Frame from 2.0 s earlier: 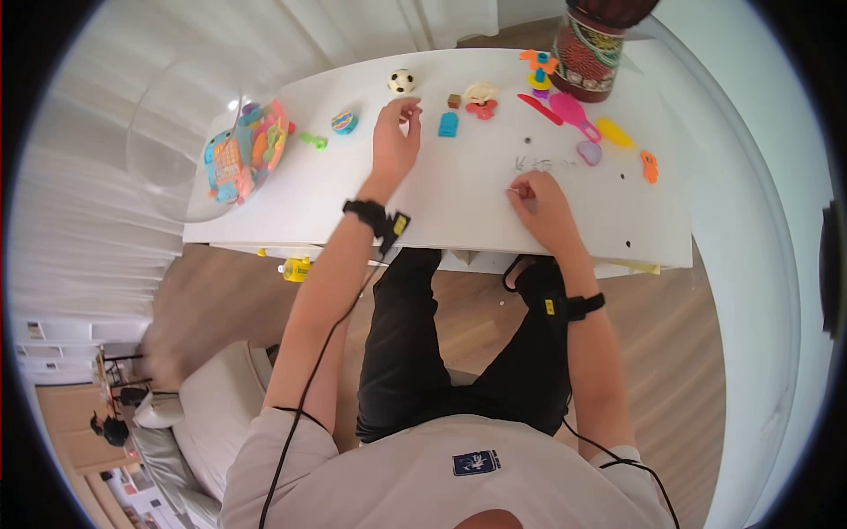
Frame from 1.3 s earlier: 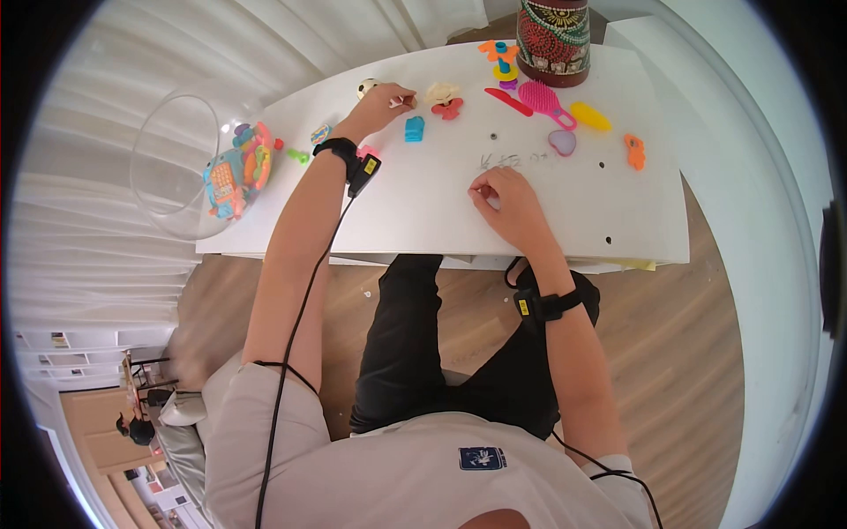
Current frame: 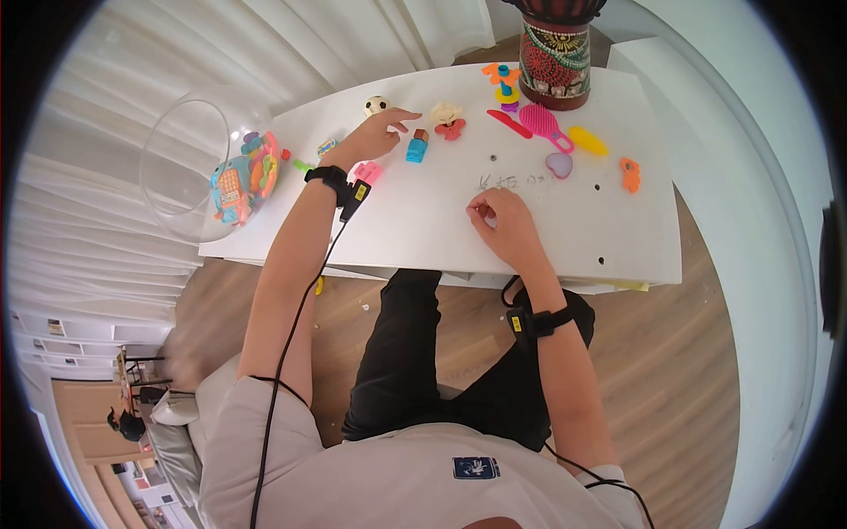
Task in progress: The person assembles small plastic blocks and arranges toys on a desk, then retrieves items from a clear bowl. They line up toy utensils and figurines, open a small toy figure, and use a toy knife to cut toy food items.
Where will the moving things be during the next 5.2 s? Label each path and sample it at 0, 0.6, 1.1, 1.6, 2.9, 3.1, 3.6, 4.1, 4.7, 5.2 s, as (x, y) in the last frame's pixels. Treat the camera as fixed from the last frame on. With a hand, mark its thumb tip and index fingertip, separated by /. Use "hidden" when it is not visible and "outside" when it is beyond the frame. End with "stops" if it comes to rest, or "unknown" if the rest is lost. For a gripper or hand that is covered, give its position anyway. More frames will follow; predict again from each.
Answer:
pink block toy: (368, 172) hidden hidden (370, 172) (388, 135) stops
green toy fork: (303, 167) (303, 167) (303, 167) (303, 167) (303, 167) (303, 167) (302, 169) (305, 160) (297, 165) (315, 181)
left hand: (402, 139)/(420, 115) (420, 162)/(401, 124) (418, 147)/(390, 114) (369, 192)/(354, 169) (388, 150)/(372, 140) (359, 153)/(342, 142) (313, 177)/(308, 168) (301, 175)/(298, 164) (306, 177)/(300, 168) (313, 184)/(316, 169)
right hand: (475, 215)/(478, 212) (475, 213)/(476, 208) (475, 214)/(478, 210) (473, 211)/(476, 207) (478, 203)/(482, 198) (483, 203)/(485, 197) (489, 201)/(493, 199) (512, 142)/(512, 131) (527, 132)/(527, 122) (517, 129)/(519, 122)

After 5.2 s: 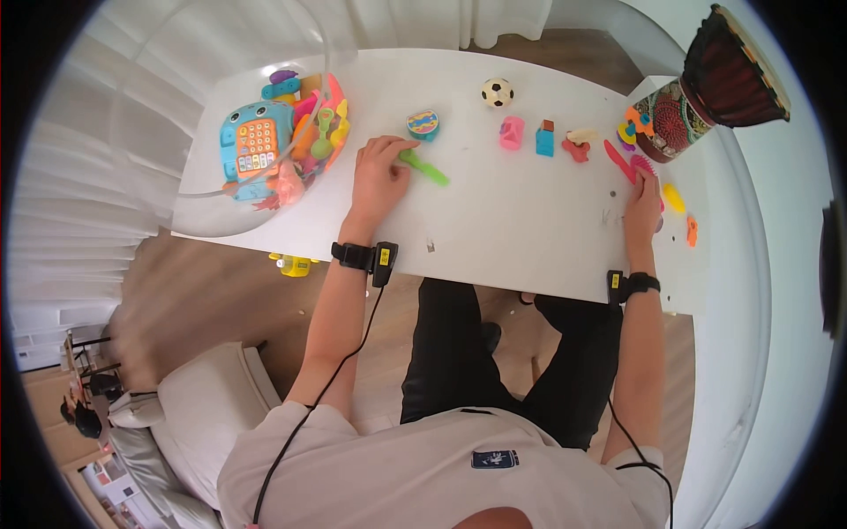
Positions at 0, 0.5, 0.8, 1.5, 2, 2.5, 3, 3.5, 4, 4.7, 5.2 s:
round blue toy can: (423, 124) (429, 126) (440, 118) (474, 125) stops
red toy knife: (619, 161) (617, 181) stops
pink and lilac heart-shaped case: (659, 224) (659, 224) (659, 224) (659, 224) (659, 224) (654, 242) (654, 247) (652, 248) (657, 247) (686, 239) (696, 240)
left hand: (400, 165)/(412, 147) (430, 141)/(431, 114) (435, 133)/(436, 111) (466, 151)/(452, 126) (439, 167)/(428, 145) unknown
right hand: (639, 177)/(638, 169) (634, 197)/(634, 190) (634, 196)/(634, 190) (634, 197)/(635, 192) (653, 219)/(674, 216) (645, 244)/(661, 236) (668, 249)/(664, 241) (653, 242)/(661, 238) (646, 244)/(661, 242) (679, 237)/(693, 234) (686, 235)/(699, 230)

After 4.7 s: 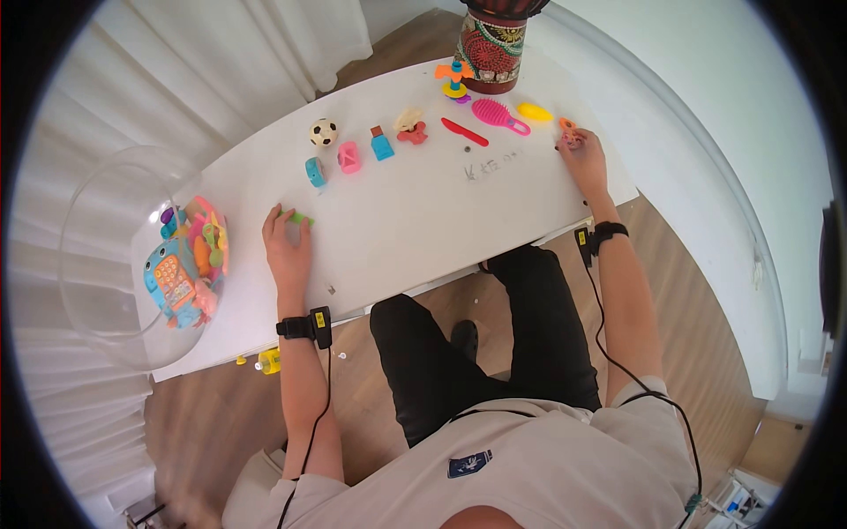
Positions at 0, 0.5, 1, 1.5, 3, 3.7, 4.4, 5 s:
pink and lilac heart-shaped case: (569, 140) (580, 134) (554, 114) hidden (359, 315) (130, 276) hidden hidden
small orange toy: (566, 126) (565, 126) (543, 122) (543, 143) hidden hidden hidden hidden
yellow toy corn: (535, 112) (535, 112) (519, 114) (525, 120) (337, 290) (104, 262) (177, 211) hidden
left hand: (304, 222)/(292, 212) (303, 223)/(292, 213) (303, 223)/(292, 213) (301, 224)/(291, 212) (316, 304)/(338, 265) (133, 285)/(101, 238) (174, 240)/(183, 206) (199, 236)/(207, 221)
right hand: (560, 142)/(574, 131) (567, 136)/(579, 123) (548, 117)/(547, 98) (528, 136)/(515, 111) (353, 335)/(314, 293) (463, 187)/(456, 183) (485, 170)/(488, 168) (487, 169)/(490, 169)

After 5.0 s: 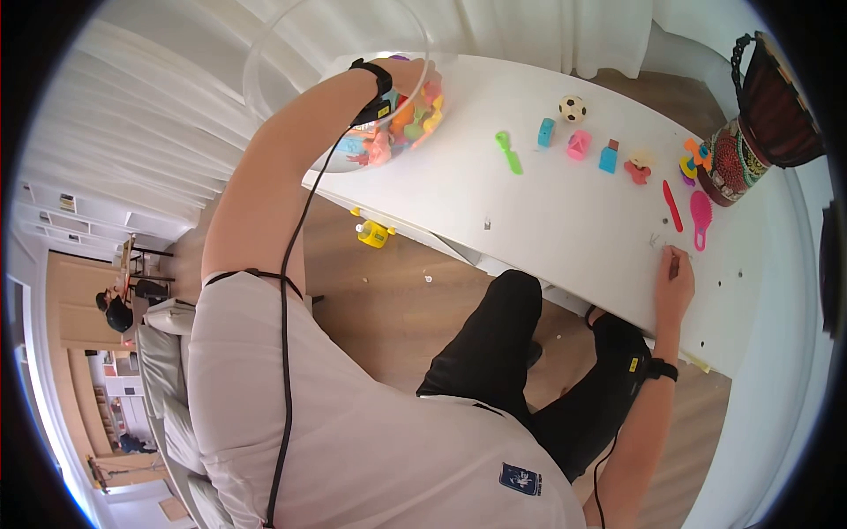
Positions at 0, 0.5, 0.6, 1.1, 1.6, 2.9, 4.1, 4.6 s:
green toy spoon: hidden hidden hidden hidden hidden (406, 64) (308, 15) (613, 208)
flat yellow plastic toy: hidden hidden hidden hidden hidden hidden (315, 39) (596, 221)
left hand: (412, 98)/(427, 93) (422, 108)/(425, 101) (417, 118)/(423, 106) (420, 97)/(422, 93) (393, 119)/(395, 114) (392, 95)/(378, 95) (315, 39)/(319, 25) (597, 213)/(595, 202)

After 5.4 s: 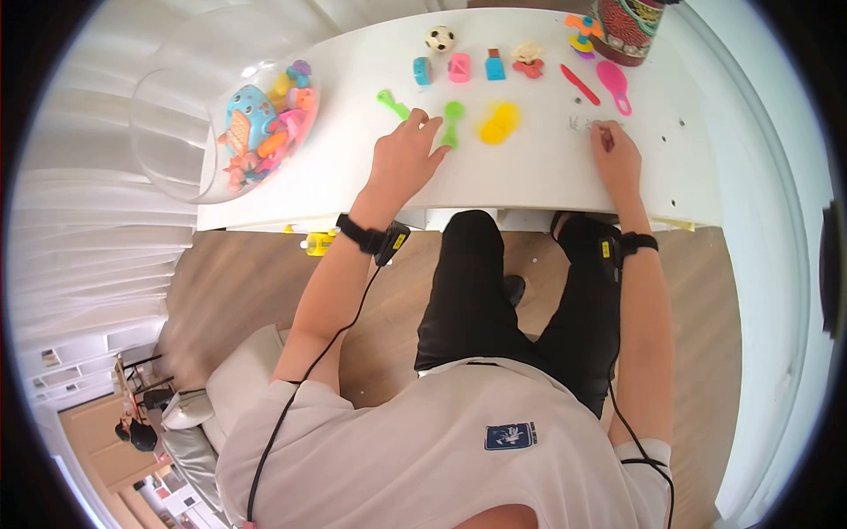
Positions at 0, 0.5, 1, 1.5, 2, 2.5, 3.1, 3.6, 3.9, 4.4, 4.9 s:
flat orange plastic piece: hidden hidden hidden hidden (252, 158) (231, 125) (170, 122) (282, 114) (444, 92) (490, 95) (487, 95)
left hand: (438, 142)/(434, 119) (186, 143)/(191, 138) (251, 186)/(267, 177) (252, 167)/(259, 162) (250, 156)/(256, 150) (230, 133)/(229, 125) (174, 130)/(156, 108) (276, 123)/(249, 97) (451, 101)/(451, 81) (489, 105)/(494, 79) (479, 97)/(483, 76)

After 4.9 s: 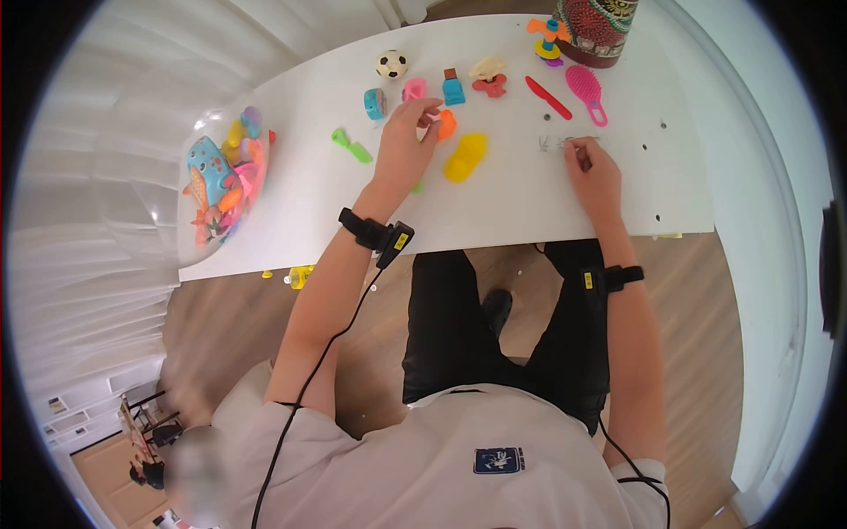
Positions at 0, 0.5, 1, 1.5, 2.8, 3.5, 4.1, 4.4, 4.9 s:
flat orange plastic piece: (445, 124) (462, 127) (448, 132) (461, 130) hidden hidden hidden hidden hidden
clear round bowl: (183, 169) (183, 169) (183, 169) (183, 169) (178, 176) (211, 187) (252, 183) (261, 170) (267, 174)
blue toy phone: (208, 172) (208, 172) (208, 172) (208, 172) (208, 172) (208, 172) (208, 172) (208, 172) (239, 183)
left hand: (437, 128)/(439, 104) (448, 133)/(451, 114) (428, 140)/(429, 115) (450, 141)/(447, 123) (144, 226)/(151, 213) (277, 253)/(263, 229) (336, 262)/(321, 241) (342, 265)/(340, 250) (336, 276)/(329, 269)
right hand: (567, 146)/(572, 150) (569, 149)/(573, 153) (577, 153)/(579, 158) (573, 148)/(575, 149) (578, 146)/(581, 148) (569, 142)/(568, 141) (276, 243)/(282, 222) (280, 216)/(264, 210) (291, 148)/(290, 135)

